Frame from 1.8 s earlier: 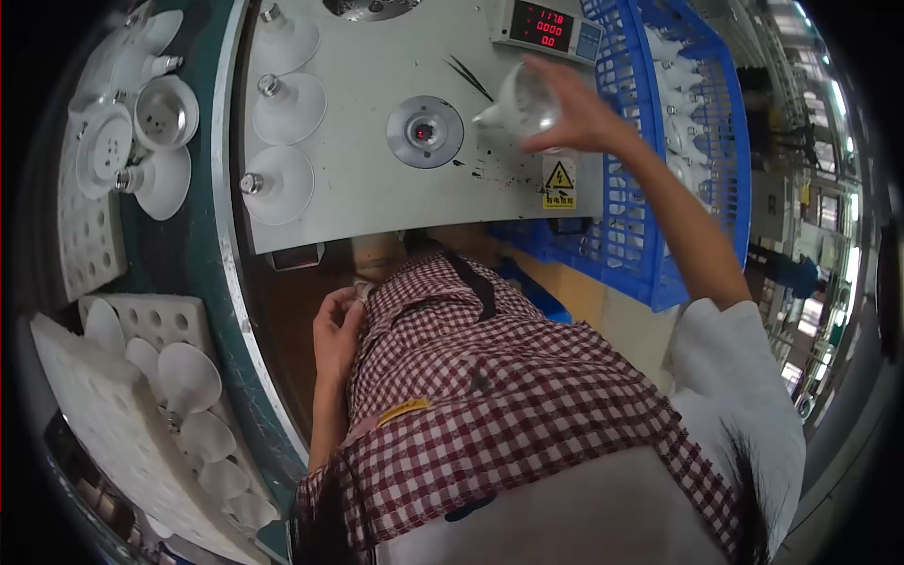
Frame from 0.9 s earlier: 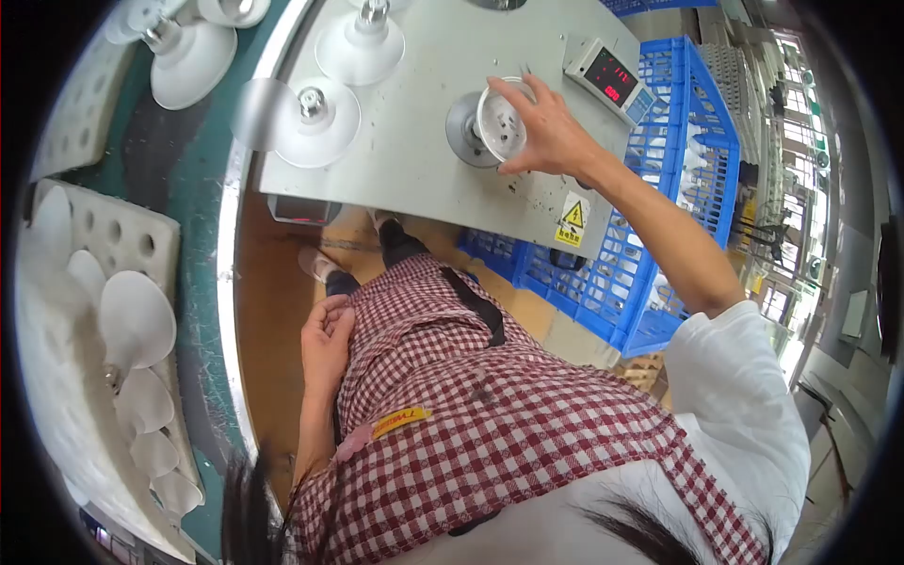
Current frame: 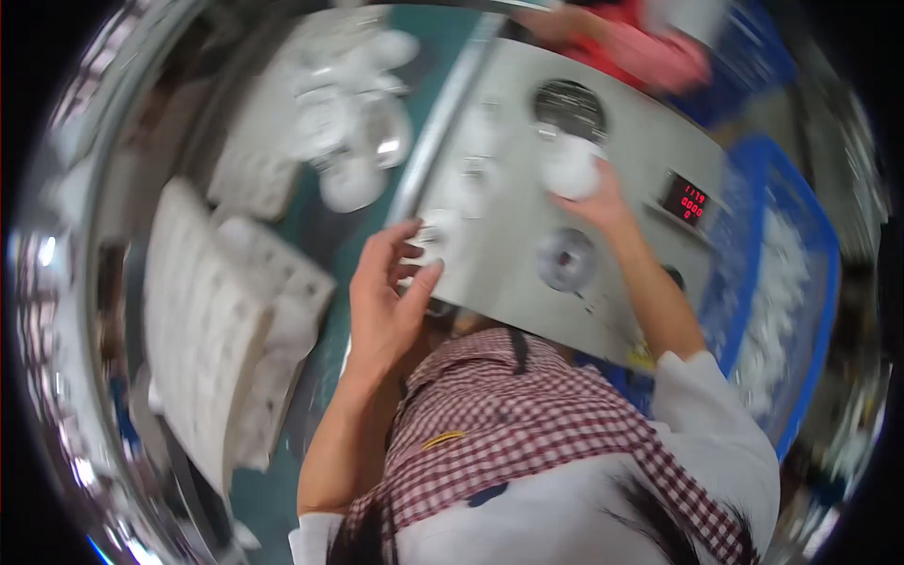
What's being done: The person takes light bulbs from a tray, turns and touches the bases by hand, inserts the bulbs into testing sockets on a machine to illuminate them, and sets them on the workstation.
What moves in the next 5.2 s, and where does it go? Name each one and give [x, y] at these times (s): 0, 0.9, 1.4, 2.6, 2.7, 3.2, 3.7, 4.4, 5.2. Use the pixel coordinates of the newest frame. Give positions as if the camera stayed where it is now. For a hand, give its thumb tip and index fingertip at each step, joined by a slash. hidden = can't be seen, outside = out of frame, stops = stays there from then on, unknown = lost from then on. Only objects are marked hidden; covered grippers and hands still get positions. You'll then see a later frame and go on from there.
white light bulb: [569, 164] [526, 163] stops
white light bulb: hidden [154, 380] [191, 383] [699, 276] [692, 279] [672, 268] [579, 244] [557, 234] [586, 123]
left hand: [435, 269]/[414, 225] [131, 376]/[133, 386] [168, 413]/[165, 383] [479, 298]/[476, 291] [483, 319]/[481, 313] [477, 330]/[478, 325] [463, 340]/[464, 335] [456, 323]/[455, 311] [456, 231]/[416, 184]
right hand: [598, 160]/[567, 158] [556, 184]/[563, 172] [217, 416]/[198, 301] [687, 299]/[721, 254] [683, 301]/[714, 254] [685, 272]/[685, 253] [583, 281]/[588, 212] [565, 266]/[559, 202] [621, 141]/[607, 141]

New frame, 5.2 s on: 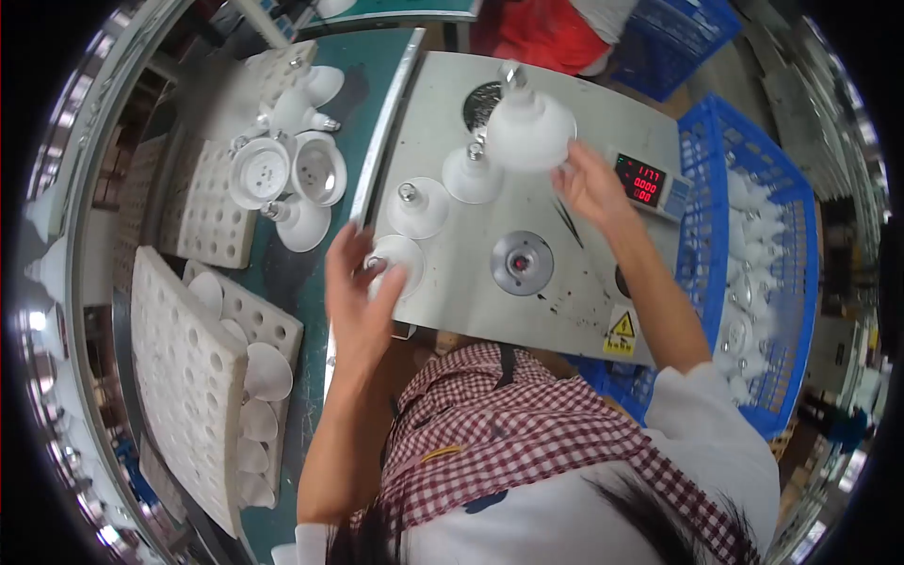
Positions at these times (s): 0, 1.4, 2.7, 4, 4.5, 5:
white foam tray with holes: [186, 381] outside [275, 559] stops
white light bulb: [267, 371] [267, 371] [353, 365] [439, 285] [646, 277] [641, 266]
left hand: [398, 273]/[353, 229] outside [258, 413]/[254, 386] [311, 297]/[327, 297] [395, 346]/[396, 345] [420, 354]/[420, 352]
right hand: [567, 142]/[552, 144] [245, 385]/[234, 373] [358, 423]/[321, 343] [481, 316]/[440, 230] [645, 292]/[674, 249] [633, 288]/[653, 238]

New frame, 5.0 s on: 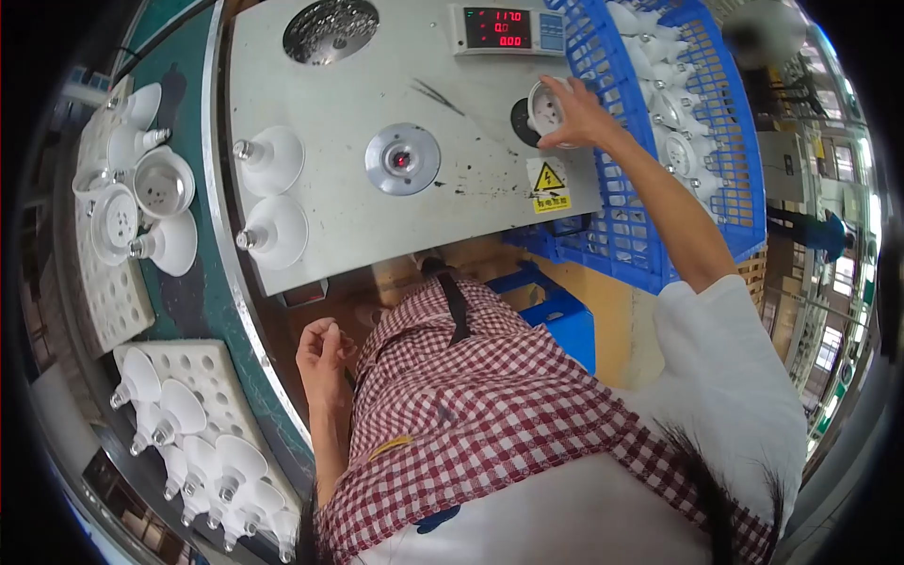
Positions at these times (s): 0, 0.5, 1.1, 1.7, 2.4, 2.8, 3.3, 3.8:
white light bulb: [545, 110] [536, 101] [376, 164] [311, 235] [336, 97] [264, 98] stops
white light bulb: [179, 410] [179, 410] [179, 410] [179, 410] [179, 410] [181, 409] [233, 320] [289, 274]
left hand: [334, 325]/[333, 322] [337, 326]/[337, 322] [323, 354]/[326, 349] [248, 286]/[228, 250] [174, 461]/[154, 478] [160, 438]/[155, 448] [168, 437]/[153, 418] [164, 400]/[165, 373]
right hand: [547, 139]/[548, 77] [539, 136]/[529, 65] [421, 191]/[359, 135] [352, 181]/[314, 172] [363, 56]/[331, 80] [307, 80]/[318, 80] [192, 392]/[163, 324] [275, 355]/[231, 246]

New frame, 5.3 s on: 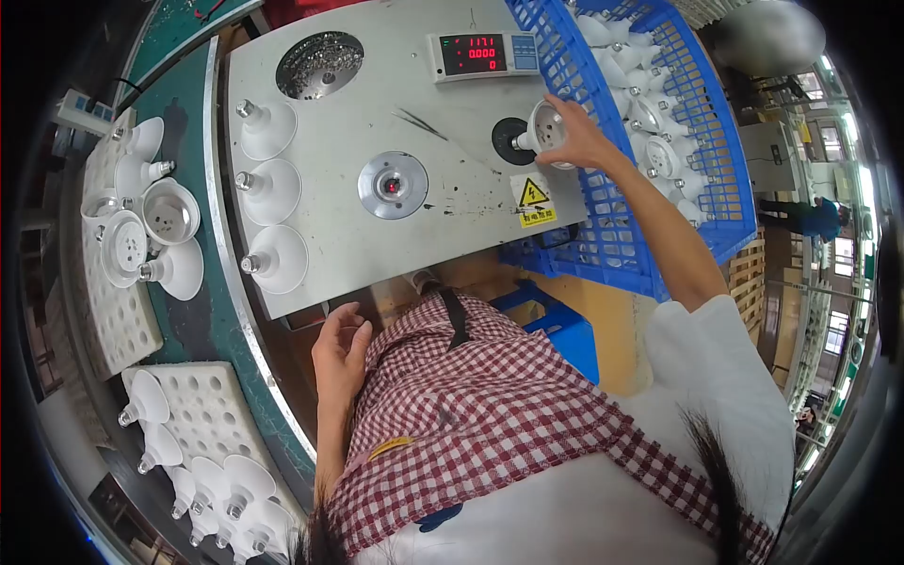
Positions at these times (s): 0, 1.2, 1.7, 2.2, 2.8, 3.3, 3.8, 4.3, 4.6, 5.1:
white light bulb: [545, 133] [494, 114] [197, 436] hidden hidden hidden hidden hidden hidden hidden
white light bulb: [247, 484] [247, 484] [247, 484] [247, 484] [247, 484] [239, 475] [232, 387] [280, 352] [328, 313] [542, 130]
left hand: [366, 327]/[355, 307] [346, 325]/[332, 305] [159, 485]/[128, 455] unknown
right hand: [544, 158]/[549, 95] [511, 131]/[490, 73] [163, 314]/[174, 378] [231, 339]/[238, 349] [231, 380]/[232, 377] [243, 432]/[232, 403] [243, 468]/[189, 360] [275, 368]/[245, 334] [350, 329]/[302, 261] [540, 158]/[549, 94]

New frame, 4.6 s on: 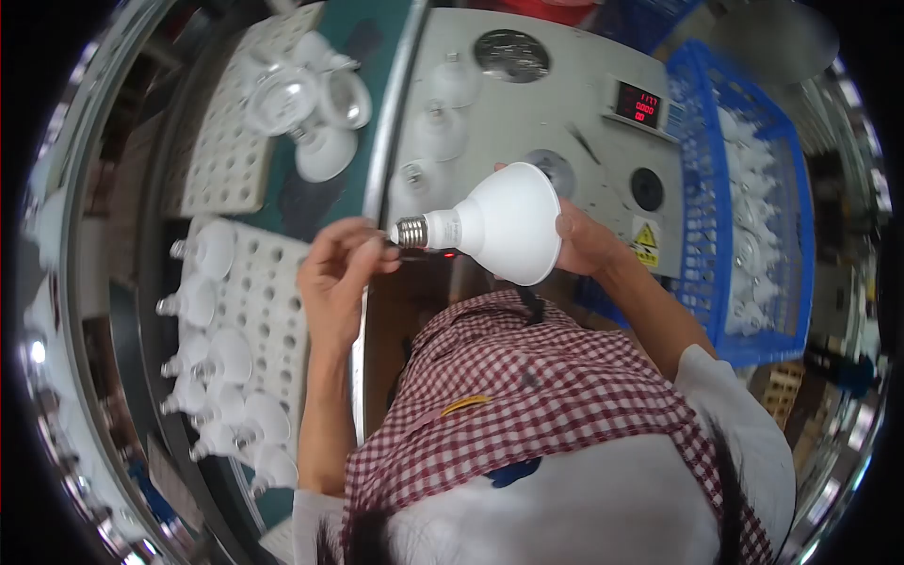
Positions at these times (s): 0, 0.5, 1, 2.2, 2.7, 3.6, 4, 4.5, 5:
white light bulb: [501, 225] [670, 185] [652, 165] [545, 125] [514, 105] [487, 109] stops
white light bulb: [210, 249] [210, 249] [210, 249] [210, 249] [210, 249] [393, 228] [489, 211] [535, 217] [694, 186]
left hand: [370, 248]/[369, 229] [460, 270]/[452, 259] [464, 272]/[458, 261] [340, 256]/[334, 245] [281, 277]/[273, 271] [302, 220]/[305, 204] [402, 189]/[395, 168] [450, 204]/[444, 194] [496, 252]/[485, 225]
right hand: [567, 215]/[507, 173] [664, 205]/[685, 158] [653, 198]/[658, 147] [576, 99]/[540, 109] [544, 95]/[517, 98] [412, 243]/[396, 149] [555, 194]/[490, 152] [620, 188]/[540, 164] [681, 207]/[703, 160]

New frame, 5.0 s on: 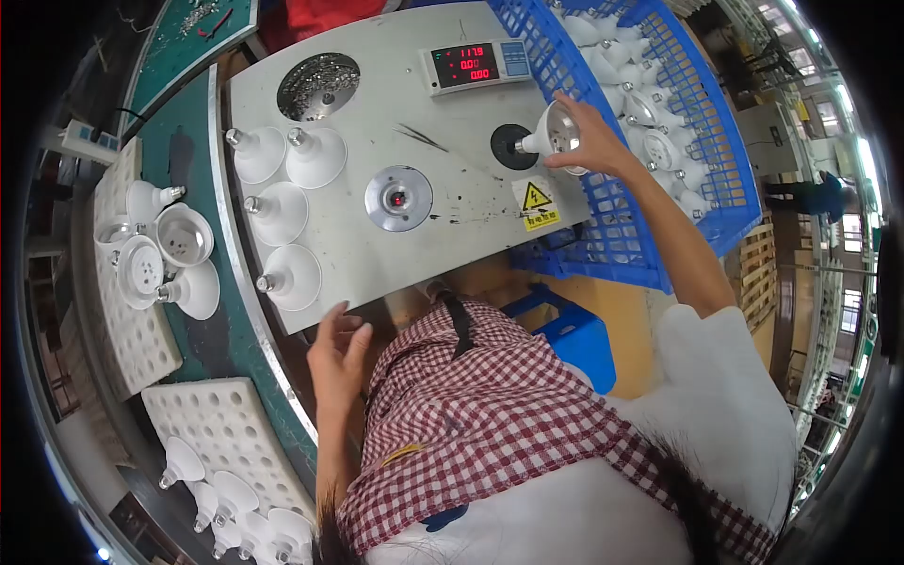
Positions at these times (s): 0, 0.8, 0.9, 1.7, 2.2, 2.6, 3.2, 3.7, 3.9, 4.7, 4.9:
white light bulb: [554, 134] [509, 122] [511, 113] [383, 196] [353, 182] [287, 169] [177, 158] [177, 169] stops
white light bulb: [182, 460] [182, 460] [182, 460] [182, 460] [182, 460] [182, 460] [182, 460] [166, 458] [179, 398] [317, 284] [355, 269]
left hand: [364, 329]/[344, 305] [383, 333]/[370, 316] [382, 336]/[369, 319] [353, 371]/[341, 356] [315, 363]/[302, 347] [272, 326]/[253, 307] [192, 480]/[187, 487] [156, 475]/[158, 475] [154, 457]/[145, 435] [211, 396]/[202, 390] [264, 388]/[246, 368]
right hand: [552, 161]/[558, 93] [524, 159]/[509, 101] [523, 157]/[508, 100] [408, 228]/[358, 176] [379, 202]/[341, 155] [300, 107]/[275, 149] [182, 133]/[184, 149] [168, 278]/[161, 258] [174, 421]/[151, 351] [369, 326]/[289, 196] [406, 318]/[325, 190]

